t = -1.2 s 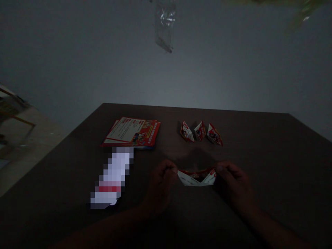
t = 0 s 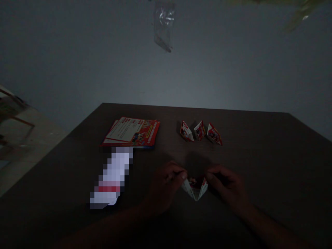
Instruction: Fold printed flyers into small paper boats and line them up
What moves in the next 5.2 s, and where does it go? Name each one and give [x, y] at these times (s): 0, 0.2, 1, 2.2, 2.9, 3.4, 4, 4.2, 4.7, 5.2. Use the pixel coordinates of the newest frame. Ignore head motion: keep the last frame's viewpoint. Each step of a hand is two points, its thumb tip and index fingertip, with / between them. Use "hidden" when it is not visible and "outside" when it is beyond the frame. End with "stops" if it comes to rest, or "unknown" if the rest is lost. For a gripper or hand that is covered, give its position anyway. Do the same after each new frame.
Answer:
red and white paper boat: [196, 188] [195, 178] [194, 168] [188, 173] [190, 175] [198, 179] [199, 180] [200, 182] [201, 183] [202, 186]
left hand: [186, 174]/[187, 179] [179, 169]/[180, 173] [171, 163]/[171, 171] [170, 172]/[176, 168] [185, 180]/[187, 176] [193, 185]/[190, 190] [193, 185]/[192, 189] [193, 188]/[192, 190] [193, 187]/[193, 191] [194, 189]/[194, 194]
right hand: [206, 174]/[206, 180] [211, 169]/[210, 173] [217, 164]/[215, 167] [204, 170]/[205, 170] [202, 178]/[197, 176] [196, 189]/[192, 186] [194, 192]/[189, 192] [193, 192]/[193, 197] [195, 196]/[193, 200] [195, 201]/[195, 203]

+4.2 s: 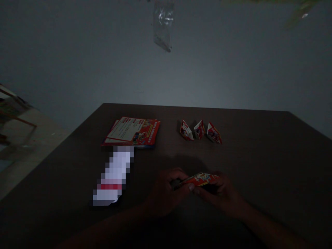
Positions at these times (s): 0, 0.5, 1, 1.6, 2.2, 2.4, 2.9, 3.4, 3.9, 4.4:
red and white paper boat: [200, 180] [201, 181] [202, 184] [197, 189] [197, 192] [196, 191] [202, 177] [201, 176] [199, 173] [194, 177]
left hand: [192, 185]/[192, 188] [193, 185]/[193, 189] [194, 186]/[193, 192] [192, 186]/[186, 197] [190, 187]/[189, 197] [192, 186]/[191, 194] [194, 191]/[191, 174] [194, 191]/[193, 173] [190, 187]/[192, 173] [187, 183]/[192, 180]
right hand: [193, 190]/[193, 195] [195, 193]/[193, 197] [195, 198]/[195, 200] [195, 205]/[193, 207] [193, 208]/[188, 210] [193, 205]/[191, 209] [198, 190]/[194, 191] [197, 190]/[191, 184] [197, 185]/[193, 184] [193, 185]/[194, 189]

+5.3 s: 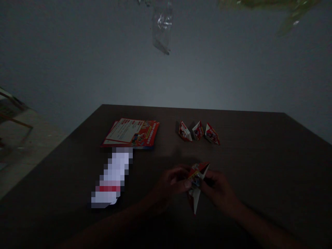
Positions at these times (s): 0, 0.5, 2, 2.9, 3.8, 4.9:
red and white paper boat: [196, 184] [196, 180] [195, 183] [194, 177] [185, 161] [231, 134]
left hand: [192, 185]/[195, 182] [187, 184]/[199, 179] [190, 177]/[201, 173] [190, 175]/[194, 173] [179, 165]/[182, 165] [190, 187]/[193, 176]
right hand: [193, 180]/[191, 186] [195, 178]/[194, 183] [198, 185]/[192, 180] [198, 183]/[191, 181] [196, 187]/[193, 187] [235, 148]/[235, 146]

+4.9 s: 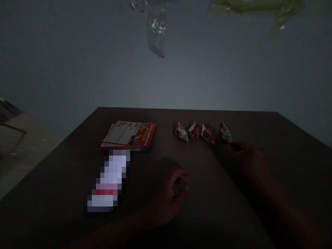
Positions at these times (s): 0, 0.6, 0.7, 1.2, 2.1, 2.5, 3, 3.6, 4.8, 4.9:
red and blue printed flyer: [129, 135] [129, 135] [129, 135] [129, 135] [129, 135] [127, 134] [128, 133] [170, 147] [199, 175] [197, 175]
left hand: [187, 186]/[189, 176] [187, 188]/[191, 180] [187, 188]/[191, 180] [185, 186]/[190, 177] [165, 165]/[163, 150] [147, 150]/[144, 141] [142, 145]/[140, 148] [174, 176]/[177, 176] [183, 172]/[180, 164] [185, 170]/[184, 167]
right hand: [229, 147]/[230, 145] [221, 152]/[222, 149] [213, 159]/[213, 156] [198, 173]/[196, 169] [198, 173]/[195, 170] [197, 172]/[195, 170] [196, 173]/[195, 170] [194, 174]/[189, 170] [196, 172]/[193, 167] [194, 173]/[192, 168]

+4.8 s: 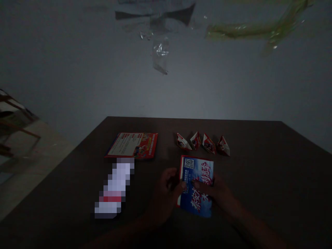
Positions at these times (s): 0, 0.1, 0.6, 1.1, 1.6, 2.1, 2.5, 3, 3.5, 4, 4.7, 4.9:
left hand: [184, 182]/[181, 174] [186, 180]/[185, 177] [187, 180]/[187, 186] [184, 180]/[184, 186] stops

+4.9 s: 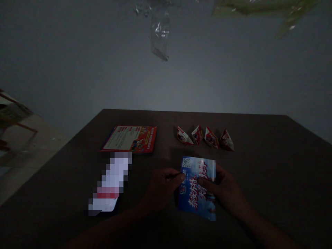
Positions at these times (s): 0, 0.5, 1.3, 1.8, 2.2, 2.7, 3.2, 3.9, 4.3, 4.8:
red and blue printed flyer: [197, 187] [197, 187] [197, 187] [197, 188] [197, 187] [196, 185] [194, 182] [195, 184] [193, 181] [194, 181]
left hand: [184, 176]/[183, 182] [184, 176]/[183, 183] [184, 175]/[183, 183] [184, 177]/[184, 184] [184, 176]/[183, 182] [183, 174]/[182, 180] [181, 172]/[179, 179] stops
right hand: [198, 179]/[200, 172] [198, 179]/[201, 171] [198, 179]/[200, 171] [198, 180]/[201, 171] [198, 179]/[200, 170] [199, 178]/[201, 168] [204, 178]/[202, 170] [205, 178]/[204, 175] [206, 173]/[206, 178] [206, 172]/[205, 174]

